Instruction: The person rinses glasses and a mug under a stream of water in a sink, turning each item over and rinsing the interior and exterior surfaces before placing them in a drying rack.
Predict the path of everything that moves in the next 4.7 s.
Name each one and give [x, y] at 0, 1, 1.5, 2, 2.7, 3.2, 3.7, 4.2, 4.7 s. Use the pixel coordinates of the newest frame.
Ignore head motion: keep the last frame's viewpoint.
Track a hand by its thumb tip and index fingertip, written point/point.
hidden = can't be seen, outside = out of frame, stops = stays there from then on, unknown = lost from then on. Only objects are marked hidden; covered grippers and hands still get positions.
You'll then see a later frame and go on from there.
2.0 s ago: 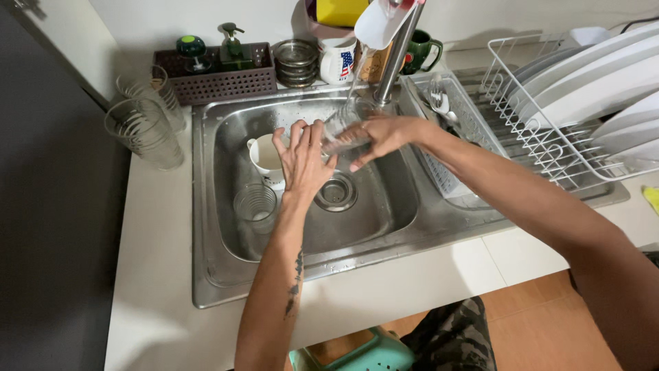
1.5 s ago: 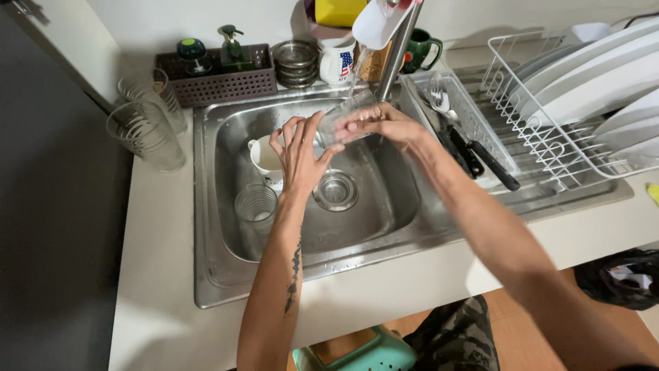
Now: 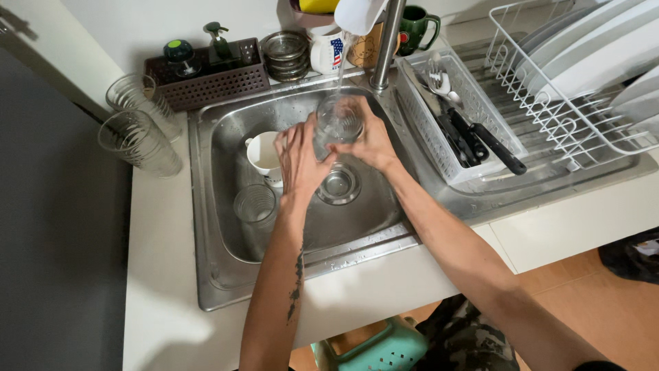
left hand: [333, 153]/[315, 118] [341, 155]/[315, 115] [339, 145]/[316, 117] [346, 149]/[311, 109] [344, 148]/[314, 107] [340, 145]/[310, 106] [347, 150]/[312, 108] [354, 159]/[329, 125] [327, 132]/[311, 116]
right hand: [325, 148]/[338, 100] [332, 148]/[335, 104] [334, 129]/[335, 106] [326, 132]/[337, 109] [327, 131]/[335, 103] [327, 134]/[339, 94] [326, 135]/[348, 102] [325, 151]/[344, 112] [328, 144]/[335, 116]

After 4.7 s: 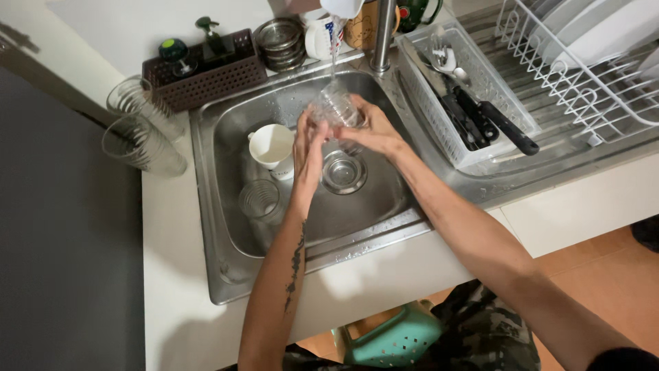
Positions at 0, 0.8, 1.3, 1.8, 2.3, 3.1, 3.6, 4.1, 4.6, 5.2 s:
clear ribbed drinking glass: [336, 113] [326, 117] [322, 96] [285, 102] [279, 139] [148, 201] [146, 195] [146, 192] [146, 184] [143, 187]
left hand: [323, 121]/[308, 105] [304, 93]/[305, 118] [308, 70]/[300, 83] [317, 117]/[290, 71] [258, 116]/[261, 134] [168, 184]/[71, 171] [163, 185]/[83, 167] [158, 183]/[94, 152] [159, 178]/[92, 146] [280, 211]/[251, 168]
right hand: [326, 133]/[332, 103] [334, 138]/[332, 102] [362, 89]/[361, 65] [353, 100]/[352, 80] [349, 109]/[349, 86] [353, 113]/[349, 90] [352, 111]/[349, 92] [351, 114]/[348, 95] [350, 127]/[343, 106] [350, 165]/[354, 168]

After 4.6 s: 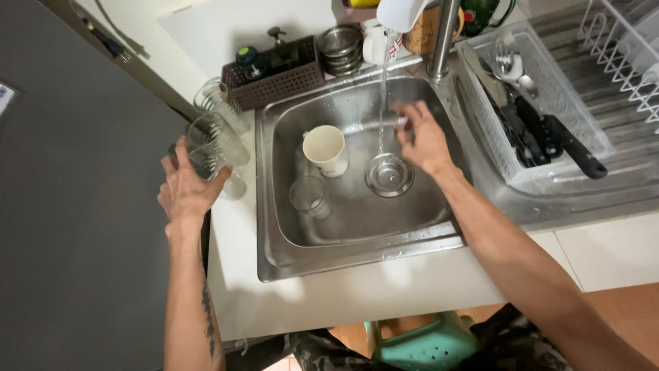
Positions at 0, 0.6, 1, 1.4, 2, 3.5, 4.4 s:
clear ribbed drinking glass: [311, 198] [311, 198] [315, 197] [359, 124] [379, 127] [376, 107] [372, 107]
left hand: [227, 170]/[181, 140] [324, 207]/[302, 166] [327, 217]/[317, 177] [358, 125]/[337, 108] [355, 101]/[353, 119] [386, 135]/[359, 106] [376, 132]/[350, 96]
right hand: [397, 133]/[392, 113] [395, 170]/[399, 173] [397, 156]/[404, 163] [400, 112]/[391, 124] [378, 145]/[383, 108] [368, 140]/[395, 81] [363, 131]/[353, 125]

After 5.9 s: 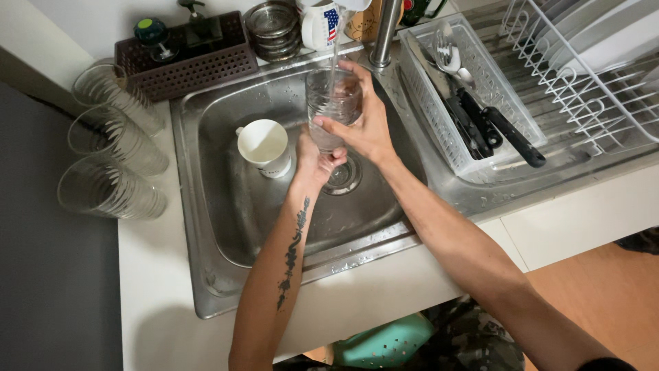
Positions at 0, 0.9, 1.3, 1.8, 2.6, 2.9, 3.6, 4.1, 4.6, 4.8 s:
clear ribbed drinking glass: [334, 108] [334, 106] [329, 113] [326, 110] [333, 104] [331, 102] [324, 97] [333, 104] [329, 128] [331, 130]
left hand: [313, 122]/[332, 129] [313, 125]/[330, 129] [303, 126]/[319, 127] [301, 109]/[292, 109] [345, 125]/[301, 73] [340, 117]/[304, 80] [298, 108]/[303, 99] [306, 108]/[313, 105] [313, 130]/[329, 138] [316, 131]/[335, 140]
right hand: [317, 119]/[341, 64] [318, 120]/[341, 72] [318, 112]/[338, 83] [351, 85]/[342, 106] [364, 100]/[354, 109] [366, 93]/[357, 101] [330, 119]/[332, 120] [336, 112]/[337, 115] [324, 126]/[330, 128] [323, 126]/[335, 131]

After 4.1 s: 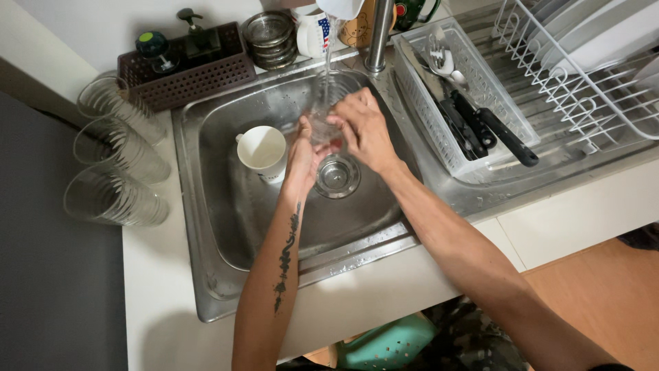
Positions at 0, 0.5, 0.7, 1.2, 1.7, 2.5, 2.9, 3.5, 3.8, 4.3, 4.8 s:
clear ribbed drinking glass: [328, 109] [326, 132] [328, 134] [327, 132] [327, 131] [308, 115] [324, 114] [319, 112] [318, 110] [318, 109] [317, 104]
left hand: [302, 114]/[310, 111] [311, 135]/[327, 142] [314, 136]/[333, 145] [313, 136]/[334, 143] [311, 134]/[331, 139] [275, 118]/[298, 131] [291, 110]/[306, 121] [290, 122]/[320, 136] [292, 122]/[322, 134] [302, 118]/[331, 123] [285, 115]/[331, 126]
right hand: [330, 117]/[332, 120] [320, 131]/[326, 132] [318, 131]/[330, 135] [318, 130]/[331, 135] [319, 125]/[329, 131] [318, 134]/[319, 129] [331, 110]/[337, 118] [353, 96]/[348, 78] [348, 101]/[344, 79] [332, 113]/[329, 82] [324, 116]/[337, 97]

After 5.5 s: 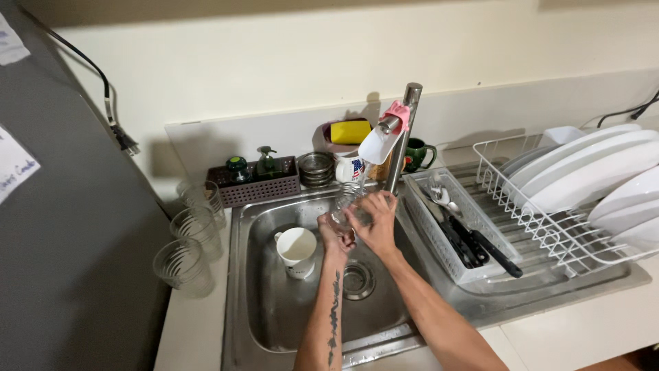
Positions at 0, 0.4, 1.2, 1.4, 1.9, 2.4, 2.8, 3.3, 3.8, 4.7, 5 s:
clear ribbed drinking glass: [348, 203] [349, 213] [333, 212] [326, 207] [296, 244] [175, 318] [175, 307] [177, 307] stops
white mug with dark lettering: [297, 251] [297, 251] [297, 251] [297, 251] [297, 251] [297, 251] [297, 251] [297, 251] [302, 247] [319, 228] [351, 230]
left hand: [325, 209]/[344, 222] [327, 204]/[330, 209] [344, 207]/[329, 187] [332, 217]/[318, 194] [308, 270]/[287, 232] [223, 322]/[163, 312] [216, 311]/[161, 310] [223, 307]/[160, 310] [320, 265]/[294, 224] [340, 239]/[305, 209] [361, 226]/[326, 212]
right hand: [343, 211]/[354, 212] [375, 198]/[366, 205] [350, 212]/[347, 216] [347, 215]/[343, 217] [330, 239]/[328, 229] [363, 248]/[362, 249] [374, 226]/[365, 218] [381, 220]/[372, 211] [361, 241]/[362, 231] [369, 223]/[369, 215] [372, 219]/[375, 208]

